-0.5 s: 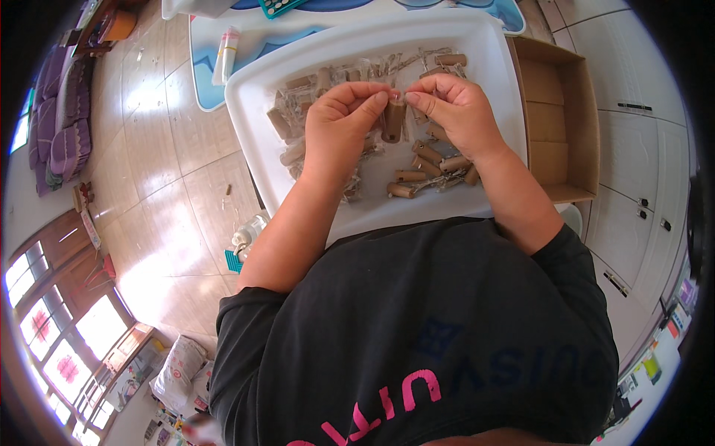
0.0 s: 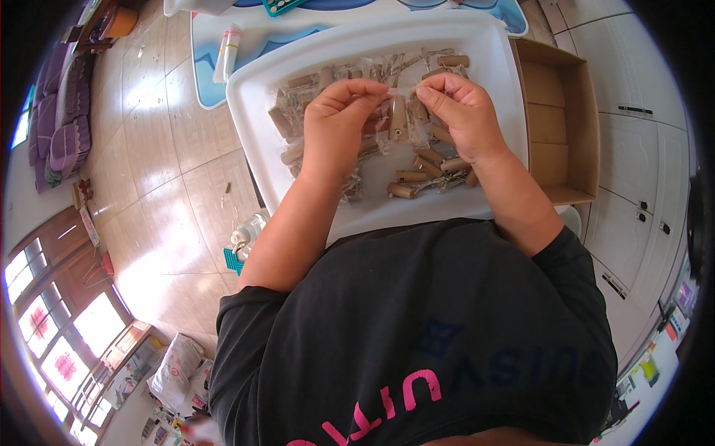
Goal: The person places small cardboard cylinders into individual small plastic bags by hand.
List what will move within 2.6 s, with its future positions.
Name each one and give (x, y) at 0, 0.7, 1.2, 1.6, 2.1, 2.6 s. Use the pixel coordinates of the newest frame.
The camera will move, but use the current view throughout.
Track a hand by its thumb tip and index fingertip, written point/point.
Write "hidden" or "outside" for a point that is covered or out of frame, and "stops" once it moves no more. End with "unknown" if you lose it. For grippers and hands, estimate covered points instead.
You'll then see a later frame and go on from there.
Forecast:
small brown cardboard cylinder: (398, 118) (400, 119) (342, 122) hidden hidden hidden
small clear plastic bag: (399, 116) (401, 117) (345, 115) hidden hidden hidden
small clear plastic bag: hidden hidden (440, 62) (422, 103) (427, 104) (443, 68)
left hand: (373, 92)/(381, 86) (377, 93)/(385, 89) (342, 96)/(347, 80) (393, 110)/(393, 102) (409, 114)/(410, 116) (380, 115)/(374, 107)
right hand: (423, 91)/(417, 92) (413, 92)/(411, 97) (458, 56)/(446, 63) (430, 82)/(422, 81) (435, 86)/(430, 88) (481, 61)/(474, 70)

